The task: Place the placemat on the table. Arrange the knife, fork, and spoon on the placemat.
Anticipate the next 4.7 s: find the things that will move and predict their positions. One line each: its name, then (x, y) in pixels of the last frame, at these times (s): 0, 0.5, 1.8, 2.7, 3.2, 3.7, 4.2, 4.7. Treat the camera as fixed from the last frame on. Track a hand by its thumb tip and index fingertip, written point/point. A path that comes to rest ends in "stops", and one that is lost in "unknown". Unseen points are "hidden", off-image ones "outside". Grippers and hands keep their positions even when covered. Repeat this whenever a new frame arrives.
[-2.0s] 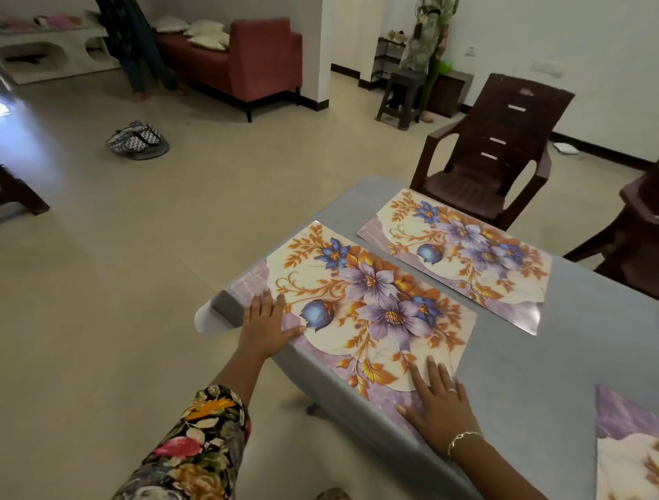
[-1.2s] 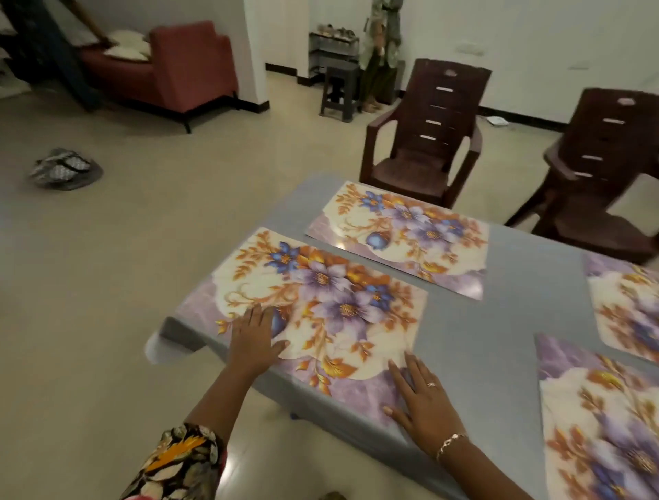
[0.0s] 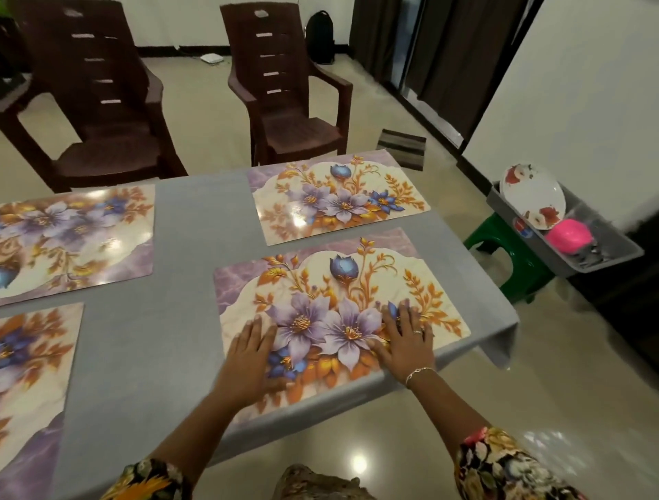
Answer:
silver table knife: hidden hidden hidden hidden hidden (583, 227) (549, 247) (544, 252)
left hand: (306, 380)/(271, 317) (302, 379)/(268, 319) (425, 294)/(406, 269) (553, 236)/(532, 224) (595, 222)/(582, 212) (572, 210)/(568, 207) (537, 237)/(533, 239) (538, 242)/(535, 244)
right hand: (371, 327)/(389, 306) (375, 333)/(390, 325) (474, 325)/(479, 308) (617, 256)/(610, 259) outside/(644, 236) (612, 237)/(605, 240) (565, 259)/(558, 262) (553, 264)/(548, 266)

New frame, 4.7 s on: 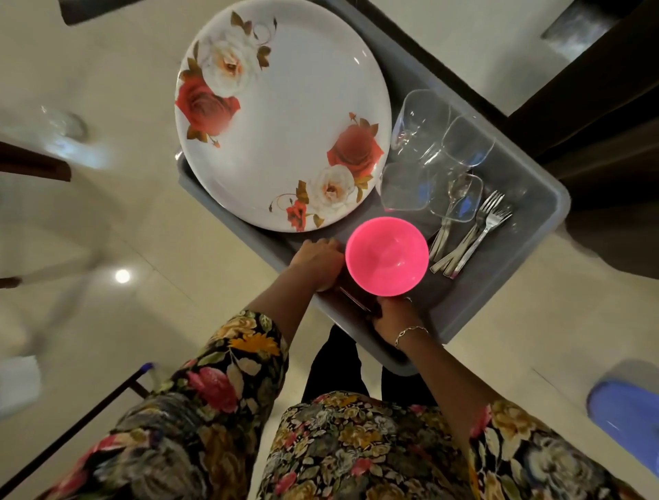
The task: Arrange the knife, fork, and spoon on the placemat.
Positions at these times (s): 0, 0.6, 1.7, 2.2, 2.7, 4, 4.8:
silver table knife: (352, 295) (348, 296) (388, 414) hidden hidden outside outside
silver table knife: hidden hidden (389, 472) hidden hidden hidden outside
silver table knife: hidden hidden (388, 366) outside outside outside outside
silver table knife: hidden hidden (388, 366) outside outside outside outside
left hand: (338, 270)/(344, 253) (339, 280)/(343, 268) (346, 409)/(350, 409) outside outside outside outside
right hand: (374, 317)/(375, 304) (356, 312)/(367, 319) (401, 386)/(419, 386) outside unknown

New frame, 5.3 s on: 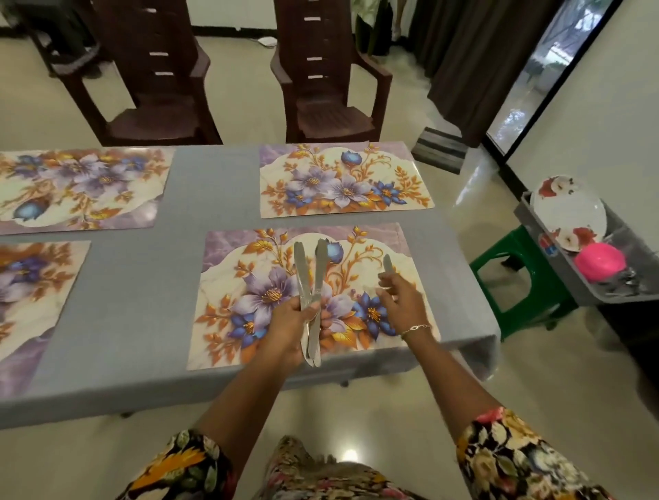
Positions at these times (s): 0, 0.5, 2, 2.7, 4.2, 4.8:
silver table knife: (392, 289) (381, 309) hidden hidden hidden hidden
silver table knife: (316, 301) (194, 331) (19, 335) (23, 330) stops
silver table knife: (314, 302) (181, 336) outside outside outside outside
silver table knife: (306, 301) (171, 339) outside outside outside outside
left hand: (319, 304)/(327, 303) (194, 343)/(198, 331) outside outside outside outside
right hand: (380, 290)/(379, 279) (188, 330)/(185, 332) (12, 332)/(20, 339) outside outside outside

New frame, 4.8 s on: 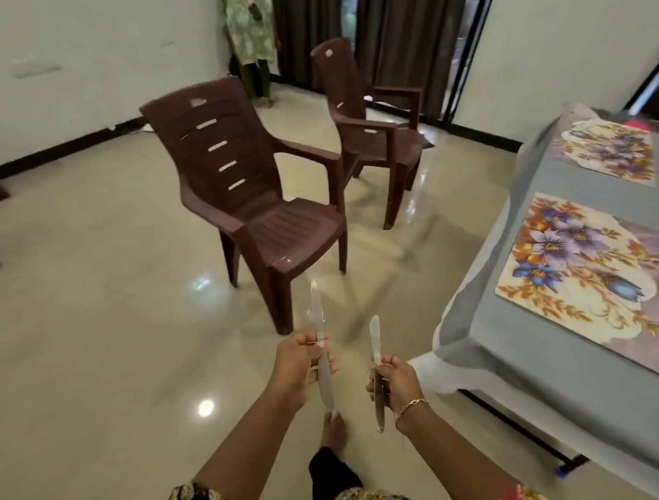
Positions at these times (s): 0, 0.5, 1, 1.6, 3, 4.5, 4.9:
silver table knife: (377, 371) (424, 257) (505, 250) (567, 293) (580, 276) hidden hidden
silver table knife: (321, 345) (398, 204) (497, 190) (580, 224) (592, 226) (579, 123) (589, 135)
left hand: (321, 348)/(329, 340) (396, 221)/(404, 216) (494, 215)/(502, 215) (573, 248)/(580, 257) (580, 247)/(583, 255) (578, 123)/(576, 125) (583, 128)/(583, 132)
right hand: (379, 370)/(373, 366) (424, 256)/(422, 252) (507, 251)/(505, 246) (566, 296)/(570, 290) (571, 269)/(570, 268) (581, 146)/(579, 140) (584, 157)/(587, 151)

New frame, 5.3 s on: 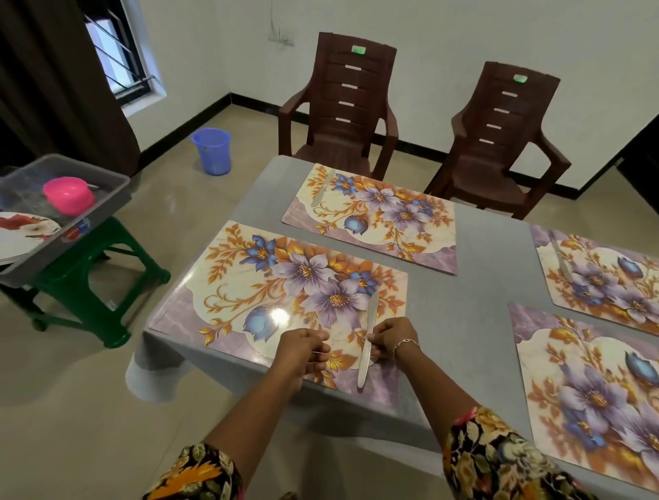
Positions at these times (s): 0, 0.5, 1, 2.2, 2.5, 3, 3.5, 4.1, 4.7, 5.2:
silver fork: hidden hidden hidden hidden hidden (77, 183) (77, 183) (71, 183) (70, 168) (14, 135)
bunch of silver forks: hidden hidden hidden hidden (78, 186) (78, 186) (78, 186) (70, 186) (69, 171) (12, 137)
left hand: (320, 336)/(326, 337) (312, 337)/(318, 337) (202, 331)/(209, 329) outside outside outside outside (11, 158)/(16, 155) (14, 149)/(20, 149) (9, 127)/(18, 129)
right hand: (374, 341)/(375, 340) (362, 334)/(371, 334) (227, 307)/(235, 310) outside (9, 158)/(4, 156) (42, 147)/(47, 150) (73, 168)/(77, 173) (74, 182)/(81, 184) (78, 170)/(77, 169) (7, 139)/outside

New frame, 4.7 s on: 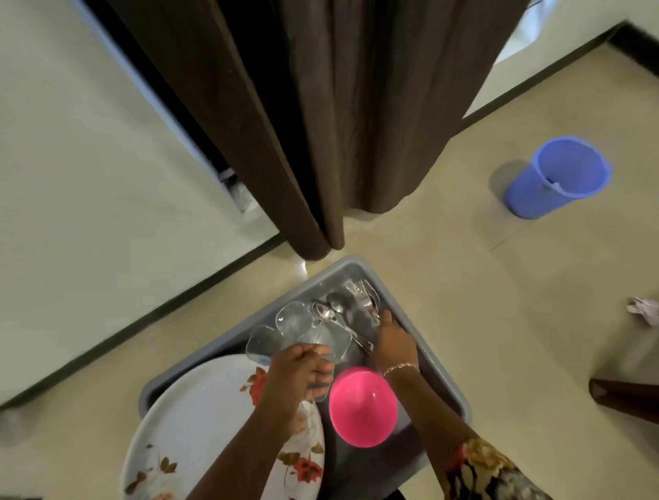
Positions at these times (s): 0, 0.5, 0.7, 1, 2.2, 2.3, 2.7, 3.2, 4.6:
silver fork: (373, 307) outside outside outside hidden hidden hidden hidden hidden
bunch of silver forks: (368, 307) outside outside outside hidden hidden hidden hidden hidden
left hand: (322, 355)/(330, 351) outside outside unknown
right hand: (385, 333)/(382, 315) outside outside outside unknown

